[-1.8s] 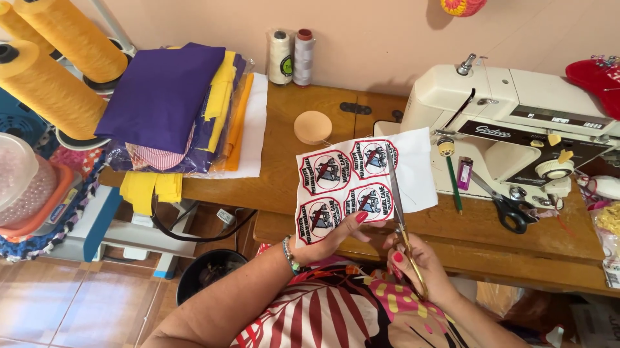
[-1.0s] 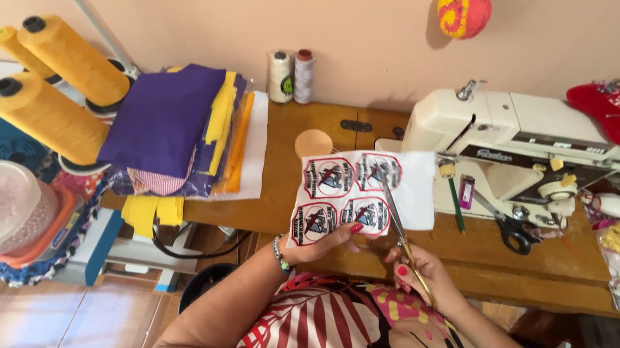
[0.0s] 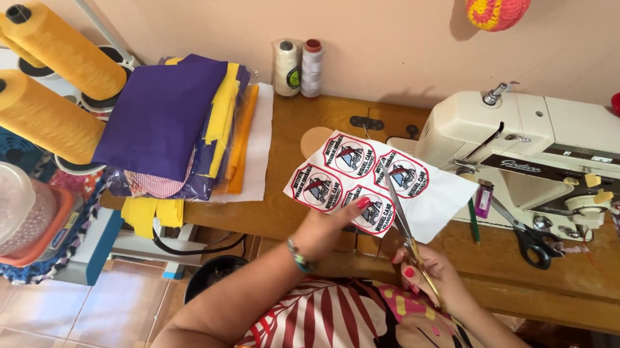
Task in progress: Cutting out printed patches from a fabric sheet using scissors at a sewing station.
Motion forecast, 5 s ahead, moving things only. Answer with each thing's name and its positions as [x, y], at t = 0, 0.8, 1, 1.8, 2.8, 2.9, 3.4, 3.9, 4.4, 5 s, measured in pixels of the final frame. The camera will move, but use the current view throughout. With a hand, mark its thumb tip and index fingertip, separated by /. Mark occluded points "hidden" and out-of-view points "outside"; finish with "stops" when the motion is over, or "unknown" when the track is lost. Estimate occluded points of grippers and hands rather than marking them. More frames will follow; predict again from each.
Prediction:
white fabric sheet with printed patches: [376, 186] [374, 190] [375, 190] [373, 195] [376, 205] [375, 205] [379, 206] [380, 204] [381, 206] [385, 213]
left hand: [368, 207]/[374, 200] [378, 208]/[367, 175] [377, 209]/[370, 180] [375, 216]/[374, 182] [374, 224]/[374, 201] [373, 225]/[374, 202] [378, 219]/[377, 191] [378, 217]/[376, 191] [379, 225]/[378, 202] [376, 219]/[377, 205]
right hand: [404, 270]/[396, 265] [402, 269]/[394, 265] [403, 268]/[394, 267] [409, 281]/[401, 281] [411, 278]/[401, 270] [412, 279]/[402, 274] [408, 277]/[392, 267] [406, 277]/[395, 270] [405, 275]/[395, 273] [406, 275]/[404, 278]

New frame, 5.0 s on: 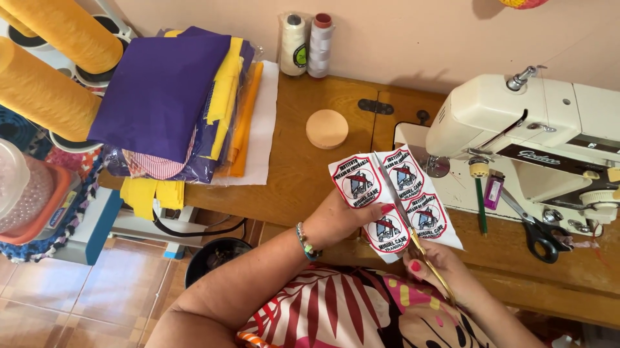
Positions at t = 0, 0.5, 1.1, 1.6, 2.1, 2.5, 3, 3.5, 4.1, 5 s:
gold-handled scissors: [412, 233] [411, 233] [409, 227] [411, 223] [410, 220] [407, 216] [407, 217] [407, 217] [404, 216] [403, 212]
white fabric sheet with printed patches: [392, 201] [391, 201] [401, 212] [405, 210] [409, 214] [411, 215] [411, 216] [412, 217] [435, 211] [435, 215]
left hand: [383, 207]/[384, 193] [382, 209]/[385, 191] [392, 222]/[395, 200] [381, 193]/[384, 187] [385, 198]/[386, 191] [388, 201]/[388, 195] [386, 200]/[387, 194] [385, 201]/[389, 194] [378, 192]/[376, 189] [384, 196]/[382, 201]
right hand: [410, 264]/[407, 267] [407, 265]/[399, 259] [412, 261]/[405, 254] [414, 257]/[414, 271] [408, 262]/[395, 246] [415, 259]/[408, 258] [414, 262]/[415, 267] [407, 258]/[424, 283] [407, 255]/[398, 240] [407, 259]/[394, 236]

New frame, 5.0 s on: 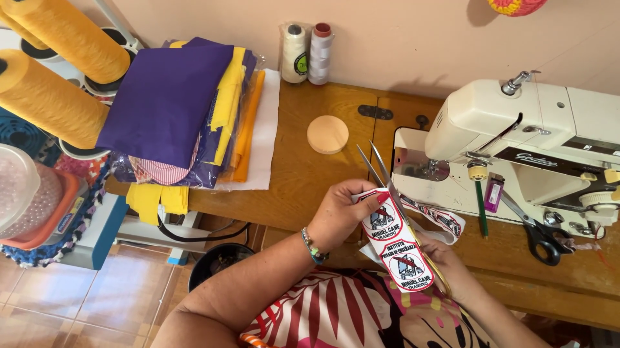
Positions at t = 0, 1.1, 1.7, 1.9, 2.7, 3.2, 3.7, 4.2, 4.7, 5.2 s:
gold-handled scissors: [403, 215] [401, 213] [411, 205] [435, 189] [406, 238] [397, 237] [394, 232] [392, 229] stops
white fabric sheet with printed patches: [435, 217] [436, 215] [425, 226] stops
fabric strip with two patches: [393, 242] [391, 240] [354, 236] [365, 242] [331, 225] [334, 229] [336, 228] [342, 232] [345, 232] [350, 234]
left hand: [384, 198]/[382, 203] [379, 196]/[378, 201] [359, 205]/[359, 192] [373, 216]/[369, 185] [361, 201]/[342, 211] [363, 206]/[348, 215] [364, 202]/[359, 205] [366, 201]/[366, 208] [368, 201]/[367, 208] [372, 200]/[369, 205]
right hand: [408, 261]/[395, 238] [397, 262]/[392, 239] [407, 245]/[393, 235] [396, 228]/[401, 204] [418, 272]/[399, 250] [401, 262]/[386, 254] [397, 258]/[385, 249] [398, 260]/[381, 254] [395, 260]/[383, 259] [394, 257]/[381, 250]

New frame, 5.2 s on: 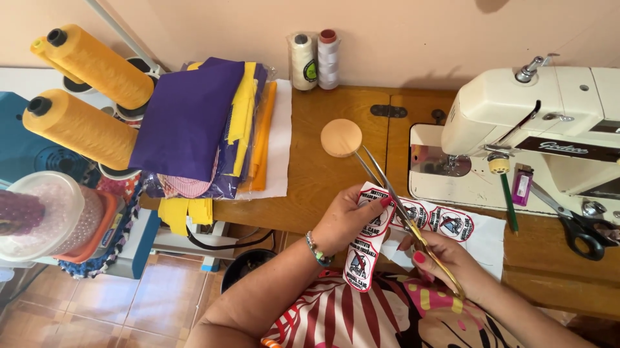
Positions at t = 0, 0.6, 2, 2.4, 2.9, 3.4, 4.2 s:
gold-handled scissors: [412, 227] [410, 224] [424, 226] [414, 235] [413, 236] [414, 236] [420, 237]
fabric strip with two patches: [367, 237] [367, 238] [354, 231] [350, 238] [348, 238] [348, 238] [348, 233]
left hand: [388, 202]/[385, 207] [386, 200]/[386, 207] [376, 199]/[374, 201] [384, 215]/[362, 224] [385, 216]/[384, 224] [386, 217]/[384, 226] [374, 202]/[374, 212]
right hand: [415, 258]/[402, 251] [411, 255]/[398, 241] [426, 257]/[418, 248] [424, 267]/[407, 252] [423, 267]/[406, 256] [425, 268]/[407, 257] [428, 265]/[417, 263]

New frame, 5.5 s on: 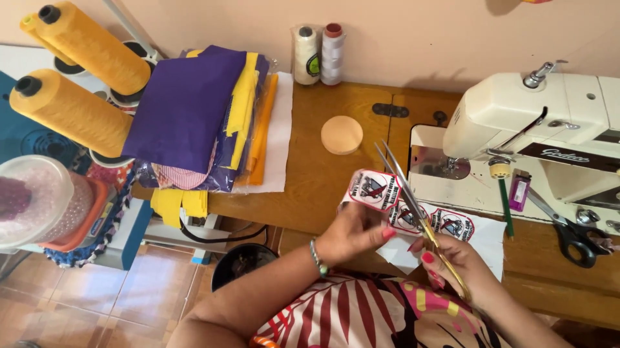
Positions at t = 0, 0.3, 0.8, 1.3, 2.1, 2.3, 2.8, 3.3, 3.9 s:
gold-handled scissors: [426, 228] [421, 228] [416, 227] [415, 226] [413, 224] [413, 224] [410, 223] [392, 217] [379, 209]
fabric strip with two patches: [368, 191] [356, 188] [349, 193] [351, 194] [354, 204] [354, 204] [353, 206] [337, 205] [314, 190]
left hand: [397, 242]/[394, 211] [379, 187]/[377, 190] [389, 195]/[392, 198] [394, 197]/[394, 203] [395, 202]/[396, 207] [395, 202]/[388, 218] [394, 204]/[389, 217] [374, 199]/[378, 207] [345, 191]/[343, 203]
right hand: [421, 256]/[414, 256] [419, 258]/[411, 257] [416, 258]/[401, 250] [413, 259]/[401, 254] [408, 254]/[395, 249] [408, 255]/[394, 248] [402, 250]/[392, 248] [390, 244]/[385, 247] [380, 235]/[384, 244]

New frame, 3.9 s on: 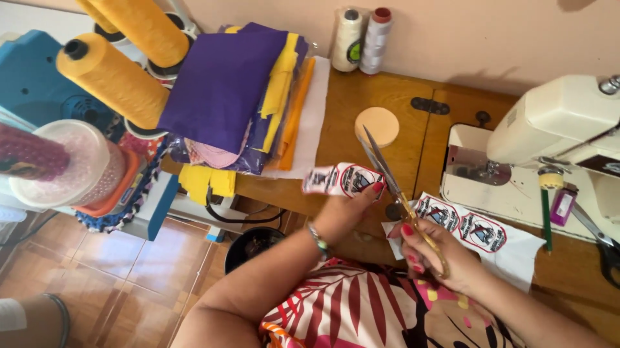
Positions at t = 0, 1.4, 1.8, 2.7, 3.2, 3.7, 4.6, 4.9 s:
gold-handled scissors: [406, 206] [525, 248] [526, 250] [531, 248] [533, 243] [533, 243] [539, 242] [542, 241]
fabric strip with two patches: [341, 181] [332, 132] stops
tiny white fabric scrap: hidden [378, 184] [399, 180] [454, 168] [375, 185] stops
left hand: [373, 184]/[370, 196] [377, 182]/[369, 181] [423, 184]/[429, 179] [436, 185]/[452, 177] [371, 186]/[376, 175] [401, 184]/[401, 184] [343, 171]/[360, 159] [387, 190]/[370, 183]
right hand: [404, 233]/[407, 243] [501, 267]/[496, 247] [504, 266]/[498, 245] [512, 263]/[500, 243] [507, 265]/[501, 243] [506, 264]/[500, 242] stops

